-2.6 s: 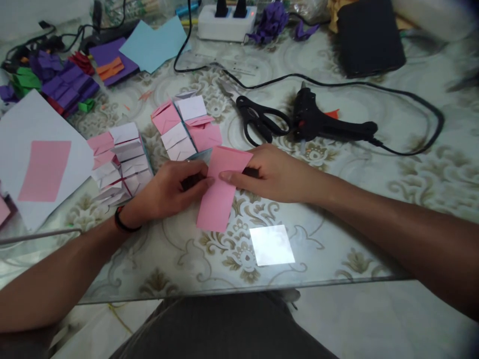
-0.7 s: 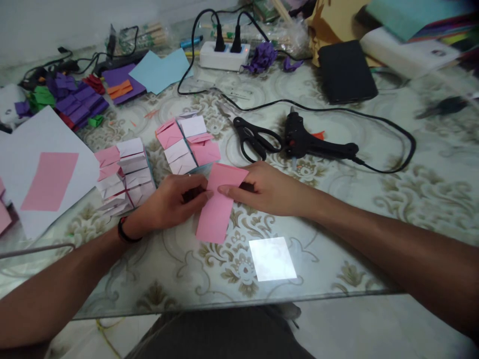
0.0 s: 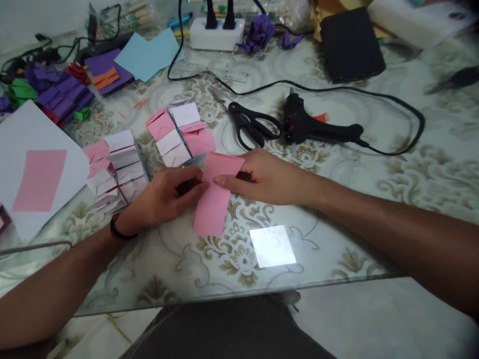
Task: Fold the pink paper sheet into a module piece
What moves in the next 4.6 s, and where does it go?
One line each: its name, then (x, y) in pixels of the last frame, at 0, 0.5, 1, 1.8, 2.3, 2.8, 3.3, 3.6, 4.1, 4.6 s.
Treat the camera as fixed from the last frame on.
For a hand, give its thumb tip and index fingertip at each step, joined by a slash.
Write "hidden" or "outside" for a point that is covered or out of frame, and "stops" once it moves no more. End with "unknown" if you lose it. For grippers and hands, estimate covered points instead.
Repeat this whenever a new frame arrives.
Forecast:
right hand: (215, 182)/(242, 186) (214, 183)/(241, 187) (212, 183)/(243, 186) (213, 182)/(243, 186) (212, 183)/(245, 186) (214, 182)/(244, 186) (218, 180)/(244, 185) (218, 180)/(244, 185) (214, 181)/(231, 188) (214, 181)/(231, 188)

